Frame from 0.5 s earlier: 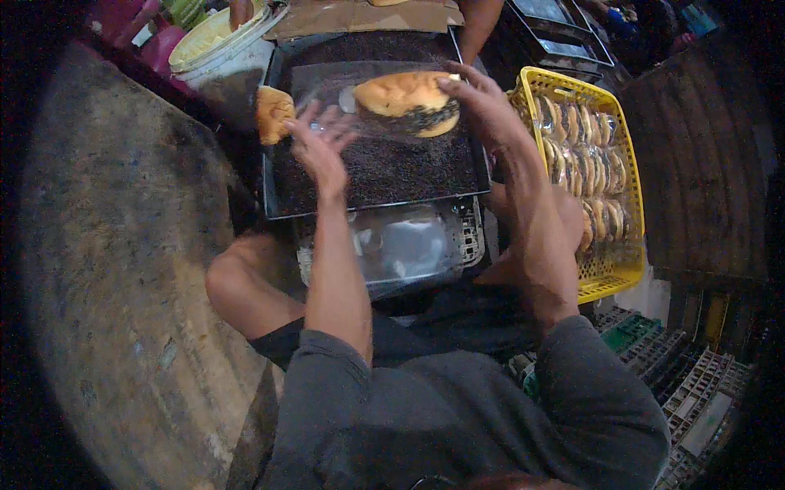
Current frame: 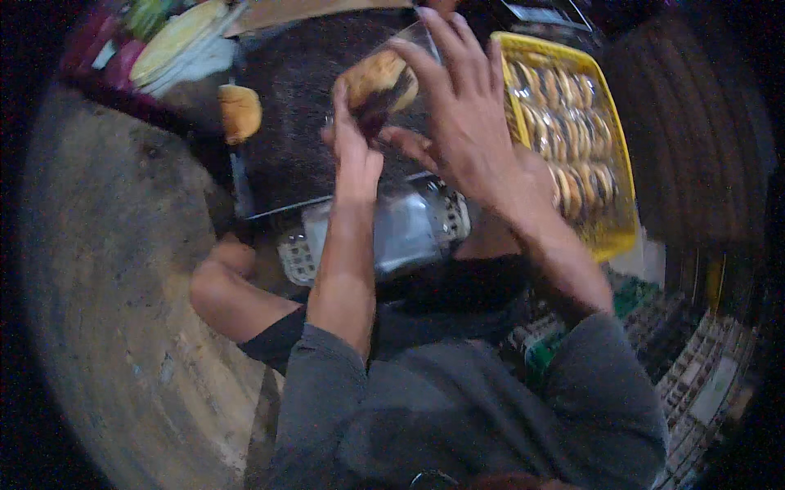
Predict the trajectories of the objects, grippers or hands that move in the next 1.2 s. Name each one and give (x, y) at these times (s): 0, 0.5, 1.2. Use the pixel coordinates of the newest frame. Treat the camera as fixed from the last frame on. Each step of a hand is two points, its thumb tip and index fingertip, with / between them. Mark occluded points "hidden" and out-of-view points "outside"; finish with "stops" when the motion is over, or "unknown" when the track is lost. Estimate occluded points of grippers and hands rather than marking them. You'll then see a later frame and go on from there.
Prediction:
chocolate-sprinkle bun in clear wrapper: (380, 88) (565, 245) hidden
empty clear plastic bag: hidden (391, 228) (380, 155)
left hand: (343, 86)/(357, 88) (419, 204)/(385, 220) (405, 175)/(383, 191)
right hand: (409, 107)/(399, 55) (575, 225)/(599, 227) (417, 146)/(423, 132)

